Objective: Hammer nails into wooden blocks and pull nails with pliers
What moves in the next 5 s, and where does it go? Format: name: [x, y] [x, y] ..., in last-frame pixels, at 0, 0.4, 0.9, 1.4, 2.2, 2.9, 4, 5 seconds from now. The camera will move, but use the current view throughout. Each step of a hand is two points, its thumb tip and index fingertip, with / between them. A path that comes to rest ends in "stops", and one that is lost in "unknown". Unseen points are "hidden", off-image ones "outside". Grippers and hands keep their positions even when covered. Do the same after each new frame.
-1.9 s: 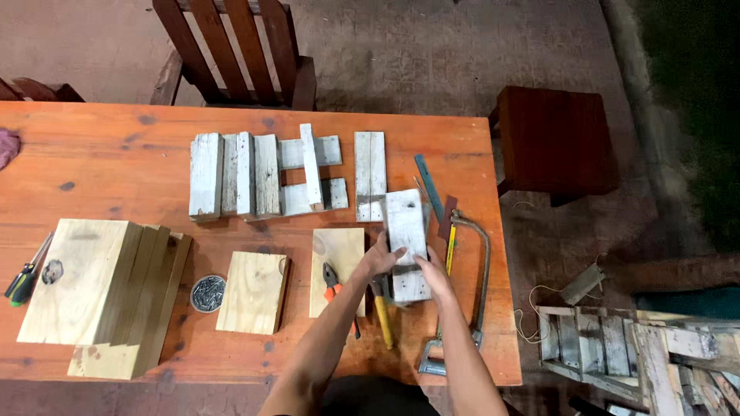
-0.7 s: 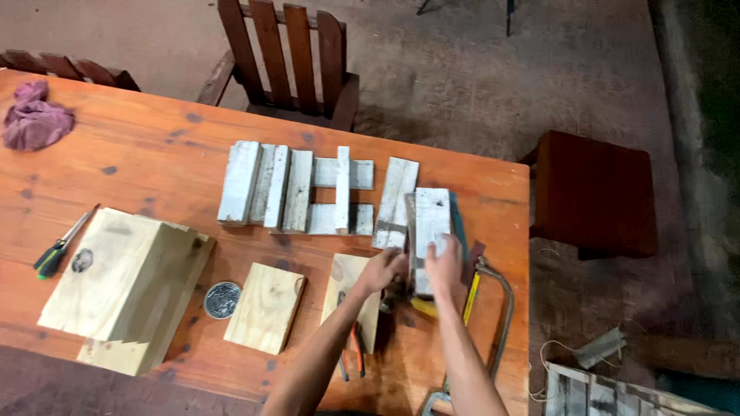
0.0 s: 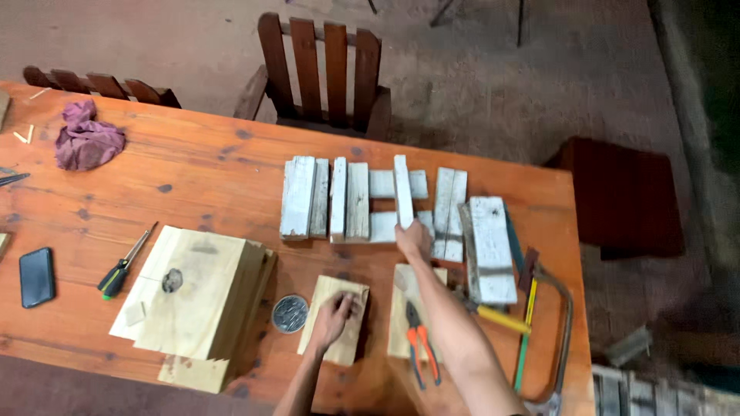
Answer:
white nailed plank frame: [377, 203] [384, 240] [373, 288] [371, 288] [373, 285] [373, 295] [371, 295] [370, 309]
gray and white wooden slat: [402, 193] [412, 232] [395, 281] [395, 284] [407, 305] [407, 305] [402, 298] [423, 310]
orange-handled pliers: [417, 335] [417, 335] [417, 335] [417, 335] [426, 345] [474, 369] [464, 385] [464, 385]
left hand: [352, 295]/[358, 301] [330, 267]/[318, 256] [379, 330]/[369, 291] [378, 338]/[367, 303] [379, 341]/[382, 294] [365, 353]/[378, 311] [391, 320]/[376, 300] [384, 297]/[386, 282]
right hand: [398, 228]/[407, 234] [407, 268]/[420, 273] [392, 319]/[407, 322] [394, 322]/[415, 308] [419, 367]/[444, 348] [457, 385]/[486, 381] [389, 342]/[415, 328] [461, 339]/[455, 362]

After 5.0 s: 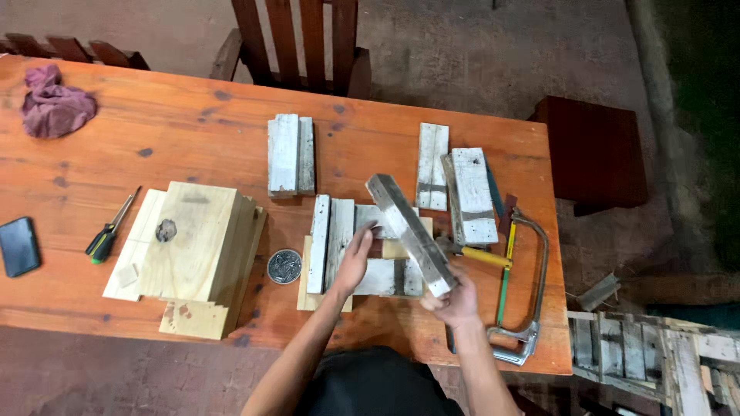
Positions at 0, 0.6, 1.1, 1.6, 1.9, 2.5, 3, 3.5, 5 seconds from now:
white nailed plank frame: [361, 247] [356, 247] [362, 237] [360, 240] [363, 240] [346, 263] [344, 268] stops
gray and white wooden slat: [410, 236] [374, 239] [391, 148] [387, 157] stops
yellow-handled hammer: [472, 253] [472, 253] [472, 253] [472, 253] [472, 253] [472, 253] [472, 253] [466, 247] [452, 273]
orange-handled pliers: [449, 329] [449, 329] [449, 329] [449, 329] [449, 329] [459, 306] stops
left hand: [373, 232]/[375, 221] [375, 226]/[357, 211] [347, 222]/[356, 222] [363, 226]/[372, 229] [347, 233]/[316, 207] [310, 266]/[288, 250] [310, 271]/[290, 254] [336, 262]/[301, 228] [331, 259]/[317, 226]
right hand: [447, 264]/[441, 285] [388, 279]/[396, 264] [392, 172]/[417, 167] [407, 183]/[417, 180] [446, 248]/[450, 250] [445, 305]/[464, 308] [462, 284]/[480, 287] [476, 242]/[479, 234] [432, 273]/[446, 263]

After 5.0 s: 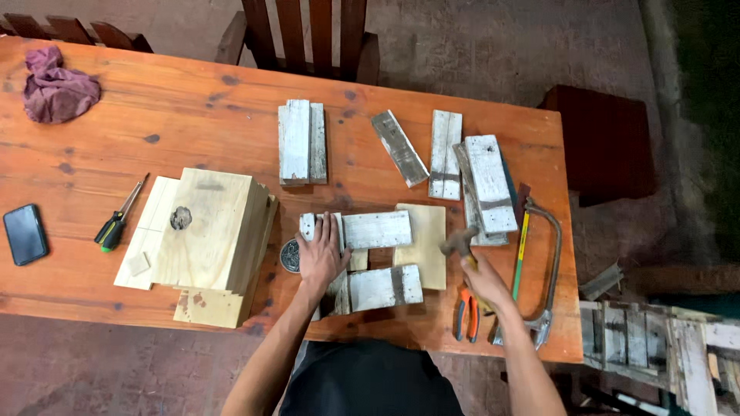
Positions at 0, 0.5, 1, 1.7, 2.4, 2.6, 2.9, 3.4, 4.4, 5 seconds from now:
white nailed plank frame: [356, 261] [354, 263] [353, 262] [353, 261] [352, 262] [353, 259] [353, 262] [352, 260] [346, 273] [348, 271]
yellow-handled hammer: [471, 266] [393, 226] [403, 230] [395, 256] [385, 261] [390, 252] [389, 223] [385, 224] [430, 251] [421, 240]
left hand: [347, 251]/[333, 218] [346, 251]/[331, 218] [345, 250]/[332, 218] [346, 250]/[332, 217] [346, 251]/[330, 217] [346, 251]/[331, 217] [345, 251]/[331, 218] [345, 252]/[331, 217] [360, 258]/[354, 217] [383, 256]/[381, 218]
right hand: [451, 266]/[463, 255] [384, 231]/[394, 221] [393, 235]/[403, 229] [390, 264]/[397, 250] [382, 261]/[388, 252] [379, 261]/[386, 251] [382, 228]/[390, 215] [382, 229]/[389, 216] [424, 251]/[425, 241] [415, 237]/[418, 227]

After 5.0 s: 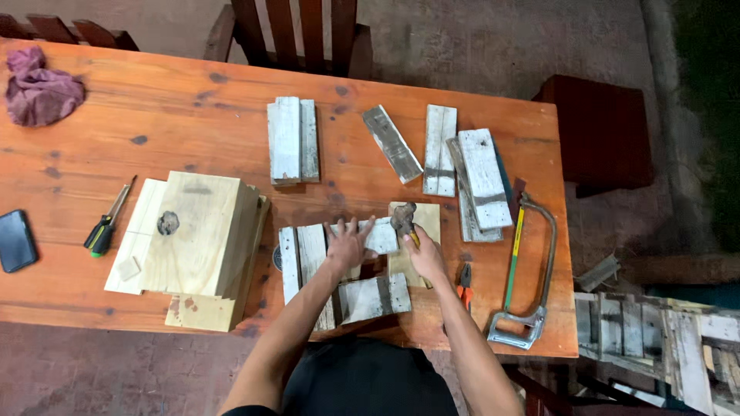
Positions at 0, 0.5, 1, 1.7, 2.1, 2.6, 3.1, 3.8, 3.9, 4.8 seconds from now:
yellow-handled hammer: [413, 239] [412, 234] [412, 221] [399, 265] [412, 264] [408, 264] [430, 294] [486, 300] stops
left hand: [375, 255]/[372, 217] [376, 254]/[373, 217] [374, 255]/[372, 219] [371, 258]/[369, 216] [371, 259]/[370, 217] [371, 262]/[370, 220] [370, 265]/[369, 219] [374, 266]/[379, 222] [376, 264]/[378, 221] [307, 265]/[283, 258]
right hand: [407, 237]/[410, 226] [404, 234]/[408, 222] [405, 232]/[408, 215] [389, 268]/[395, 253] [399, 270]/[405, 250] [395, 270]/[401, 252] [419, 289]/[424, 279] [483, 286]/[485, 290] [488, 286]/[490, 290] [480, 287]/[484, 295]

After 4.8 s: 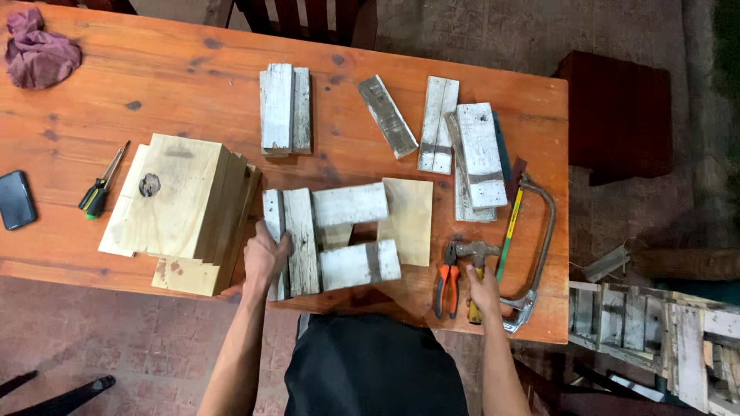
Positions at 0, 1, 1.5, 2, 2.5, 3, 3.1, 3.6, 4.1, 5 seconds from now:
white nailed plank frame: [327, 239] [325, 256] [329, 254] [328, 254] [323, 254] [326, 252] stops
yellow-handled hammer: [478, 277] [452, 258] [431, 252] [408, 247] [403, 242] [390, 216] [384, 223] [380, 224] [382, 212] [386, 222]
left hand: [290, 235]/[268, 227] [318, 288]/[280, 300] [318, 292]/[299, 307] [318, 303]/[312, 324] [376, 279]/[363, 234] [372, 284]/[365, 230] stops
right hand: [468, 266]/[471, 275] [442, 255]/[447, 258] [420, 249]/[425, 254] [398, 244]/[406, 245] [389, 242]/[395, 239] [380, 218]/[389, 207] [377, 225]/[384, 213] [374, 217]/[383, 217] [373, 219]/[386, 206] [380, 230]/[389, 215]

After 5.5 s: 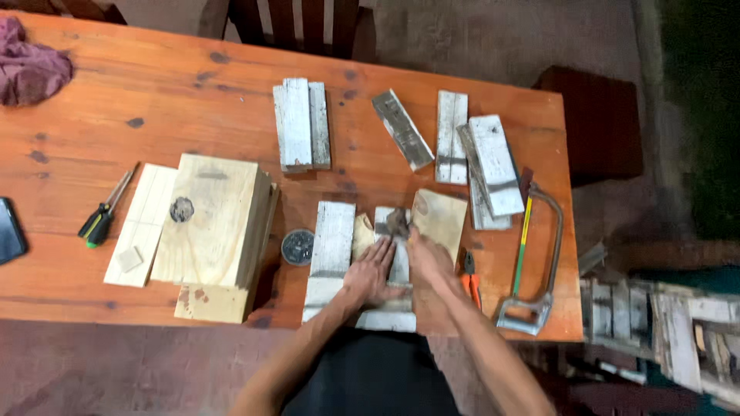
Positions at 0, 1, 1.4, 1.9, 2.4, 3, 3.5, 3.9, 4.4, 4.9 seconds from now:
yellow-handled hammer: [412, 240] [457, 254] [462, 265] [462, 266] [462, 265] [462, 264] [444, 263] stops
orange-handled pliers: [471, 282] [471, 282] [471, 282] [471, 282] [471, 282] [471, 282] [481, 279] [476, 276] [454, 278] [420, 265]
left hand: [407, 292]/[394, 241] [385, 244]/[378, 232] [381, 224]/[374, 220] [385, 211]/[379, 201] [389, 217]/[386, 193] [396, 222]/[393, 214] [383, 214]/[374, 196] [388, 205]/[382, 203] [391, 213]/[387, 215] [394, 215]/[402, 212]
right hand: [405, 241]/[408, 224] [446, 253]/[454, 245] [457, 255]/[456, 256] [453, 258]/[461, 262] [454, 259]/[463, 258] [456, 258]/[459, 263] [465, 259]/[462, 265] [462, 290]/[473, 281] [439, 300]/[444, 288] [399, 301]/[418, 286]

